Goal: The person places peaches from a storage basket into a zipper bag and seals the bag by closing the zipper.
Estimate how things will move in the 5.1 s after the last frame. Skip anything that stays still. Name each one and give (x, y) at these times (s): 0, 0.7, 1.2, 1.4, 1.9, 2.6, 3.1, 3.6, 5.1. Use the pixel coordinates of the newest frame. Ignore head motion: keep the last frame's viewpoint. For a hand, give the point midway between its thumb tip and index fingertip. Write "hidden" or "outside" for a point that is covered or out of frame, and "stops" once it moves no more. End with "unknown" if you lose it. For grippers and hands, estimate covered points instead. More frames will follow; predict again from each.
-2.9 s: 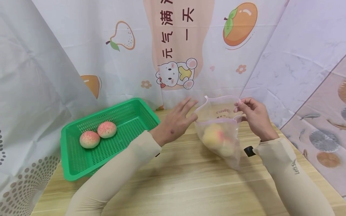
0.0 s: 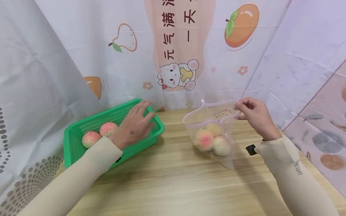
left hand: (152, 121) (135, 124) (131, 126) (128, 126) (119, 126) (115, 127) stops

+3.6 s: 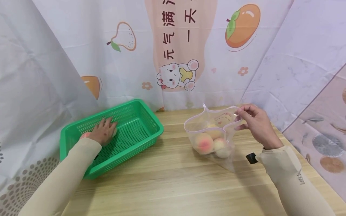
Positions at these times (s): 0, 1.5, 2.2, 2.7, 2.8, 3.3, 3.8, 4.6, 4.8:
pink speckled peach: (111, 131) (113, 129) (117, 124) (121, 119) (121, 119) (126, 118) (135, 118) (144, 119) (147, 119)
left hand: (111, 129) (112, 129) (116, 124) (121, 121) (121, 120) (125, 120) (135, 120) (145, 122) (147, 122)
right hand: (236, 111) (234, 113) (232, 112) (231, 112) (231, 112) (231, 112) (231, 113) (229, 113) (228, 114)

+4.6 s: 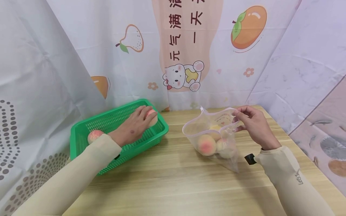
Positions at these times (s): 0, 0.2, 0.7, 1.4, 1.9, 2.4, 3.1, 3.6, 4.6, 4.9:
pink speckled peach: (151, 118) (154, 118) (159, 117) (169, 117) (176, 118) (182, 119) (196, 122) (201, 125) (197, 142) (197, 142)
left hand: (151, 121) (153, 121) (160, 122) (170, 123) (176, 123) (183, 125) (196, 127) (202, 130) (193, 128) (184, 129)

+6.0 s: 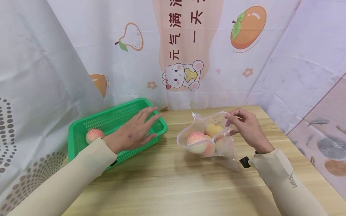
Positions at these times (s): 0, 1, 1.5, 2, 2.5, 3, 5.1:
left hand: (157, 125) (143, 125) (136, 122) (127, 123) (120, 124) (115, 127) unknown

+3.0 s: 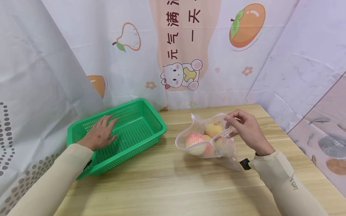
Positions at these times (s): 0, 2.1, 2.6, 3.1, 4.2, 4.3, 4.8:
pink speckled peach: hidden hidden hidden (99, 129) (112, 122) (113, 122) (120, 121)

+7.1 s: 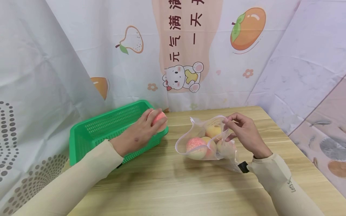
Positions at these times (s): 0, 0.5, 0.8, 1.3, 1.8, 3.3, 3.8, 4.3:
translucent mesh zipper bag: (207, 141) (207, 141) (207, 141) (207, 141) (209, 141) (211, 143) (211, 144) (212, 148)
pink speckled peach: (159, 121) (167, 121) (172, 122) (181, 126) (188, 129) (224, 151) stops
left hand: (159, 127) (166, 128) (172, 128) (181, 134) (188, 136) (193, 126) stops
right hand: (225, 124) (225, 124) (224, 124) (224, 124) (223, 124) (225, 124) (227, 127) (227, 137)

